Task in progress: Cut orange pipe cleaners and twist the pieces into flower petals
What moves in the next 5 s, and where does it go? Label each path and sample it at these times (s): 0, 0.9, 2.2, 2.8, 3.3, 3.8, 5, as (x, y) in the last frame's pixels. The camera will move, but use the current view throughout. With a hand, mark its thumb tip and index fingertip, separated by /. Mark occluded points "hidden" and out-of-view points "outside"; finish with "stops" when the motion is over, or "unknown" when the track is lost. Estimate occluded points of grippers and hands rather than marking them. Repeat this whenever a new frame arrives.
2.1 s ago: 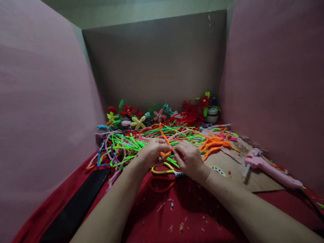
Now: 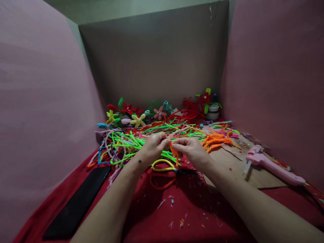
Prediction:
folded orange pipe cleaner petal: (173, 148) (175, 144) (176, 144) (177, 142) (180, 142) (178, 141) (177, 137)
left hand: (171, 141)/(167, 146) (177, 151)/(173, 155) (181, 148)/(177, 150) (182, 147)/(175, 147) (184, 148)/(178, 146) (180, 145)/(176, 147) (177, 145)/(178, 144)
right hand: (171, 145)/(173, 152) (176, 141)/(179, 145) (176, 143)/(179, 147) (177, 143)/(180, 147) (181, 141)/(186, 145) (179, 141)/(180, 142) (178, 142)/(179, 145)

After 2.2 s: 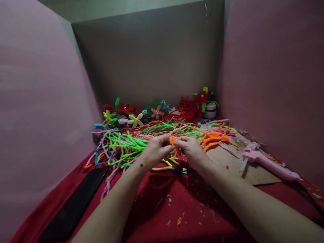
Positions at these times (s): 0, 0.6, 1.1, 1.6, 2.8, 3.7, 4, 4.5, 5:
folded orange pipe cleaner petal: (173, 143) (173, 141) (177, 141) (175, 140) (174, 136) (174, 136) (175, 139) (173, 143) (171, 145)
left hand: (177, 148)/(174, 149) (179, 146)/(172, 147) (181, 147)/(175, 145) (177, 144)/(173, 146) (174, 144)/(175, 143) (177, 142)/(175, 143) (178, 146)/(177, 145) (168, 152)/(172, 152) (172, 140)/(168, 144)
right hand: (173, 142)/(176, 146) (174, 143)/(177, 146) (178, 140)/(183, 144) (176, 140)/(177, 141) (175, 141)/(176, 144) (175, 137)/(177, 139) (176, 136)/(178, 139) (174, 139)/(175, 141) (169, 142)/(173, 144)

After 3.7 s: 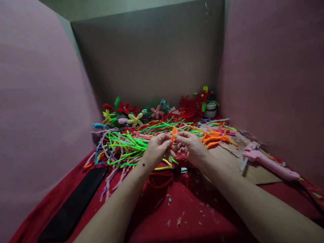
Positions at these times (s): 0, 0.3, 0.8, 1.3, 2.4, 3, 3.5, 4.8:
folded orange pipe cleaner petal: (174, 135) (175, 138) (173, 142) (171, 145) (171, 142) (170, 156) (173, 142) (177, 136)
left hand: (177, 141)/(175, 142) (178, 145)/(177, 145) (168, 152)/(171, 151) (171, 140)/(167, 143) (172, 146)/(171, 144) (169, 143)/(169, 147) (171, 148)/(169, 154) (180, 144)/(178, 148)
right hand: (175, 136)/(177, 138) (176, 135)/(178, 139) (173, 139)/(175, 140) (169, 141)/(173, 143) (169, 148)/(172, 152) (167, 152)/(170, 158) (168, 144)/(173, 150) (174, 138)/(176, 141)

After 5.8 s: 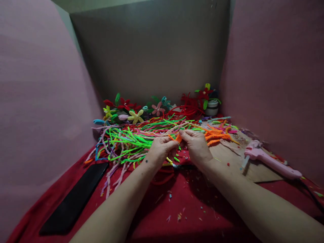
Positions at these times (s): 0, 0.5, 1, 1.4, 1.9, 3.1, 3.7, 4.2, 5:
left hand: (180, 142)/(177, 149) (175, 141)/(174, 143) (175, 141)/(172, 137) (174, 141)/(176, 143) (173, 142)/(172, 148) (171, 145)/(171, 150) (173, 144)/(173, 149) (175, 145)/(176, 150) (172, 143)/(171, 149)
right hand: (180, 130)/(179, 139) (175, 136)/(177, 140) (173, 141)/(174, 144) (176, 141)/(177, 142) (176, 140)/(175, 146) (179, 140)/(181, 145) (176, 135)/(180, 139) (182, 127)/(185, 137) (176, 133)/(180, 140)

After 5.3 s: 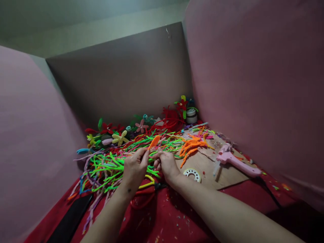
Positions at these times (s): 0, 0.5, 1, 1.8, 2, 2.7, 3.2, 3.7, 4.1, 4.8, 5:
folded orange pipe cleaner petal: (153, 143) (187, 136) hidden hidden hidden hidden hidden hidden hidden hidden hidden
long orange pipe cleaner: hidden hidden hidden hidden hidden hidden hidden hidden (151, 140) (134, 128) (129, 121)
left hand: (149, 153)/(151, 155) (179, 141)/(181, 145) (170, 141)/(172, 142) (139, 149)/(143, 148) (140, 147)/(144, 146) (142, 148)/(142, 148) (145, 144)/(145, 141) (145, 145)/(145, 147) (147, 142)/(148, 144) (127, 125)/(128, 126) (124, 125)/(124, 127)

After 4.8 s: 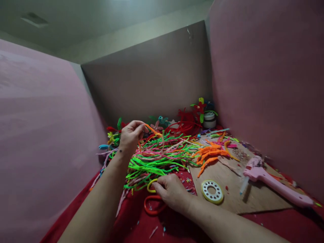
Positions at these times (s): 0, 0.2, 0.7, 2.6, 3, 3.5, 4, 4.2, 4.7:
long orange pipe cleaner: (151, 130) (147, 123) (171, 158) (170, 176) (168, 182) (162, 178) (156, 160) hidden hidden
long orange pipe cleaner: hidden hidden hidden hidden (157, 135) (138, 124) (152, 134) (174, 146) (180, 162)
left hand: (145, 126)/(145, 127) (142, 126)/(142, 128) (160, 168)/(163, 170) unknown
right hand: (154, 184)/(157, 196) (155, 181)/(159, 194) (173, 149)/(171, 156) (172, 156)/(172, 160) (171, 159)/(171, 161) (172, 157)/(173, 158) (169, 155)/(168, 157) (171, 149)/(169, 151) (186, 142)/(185, 144)

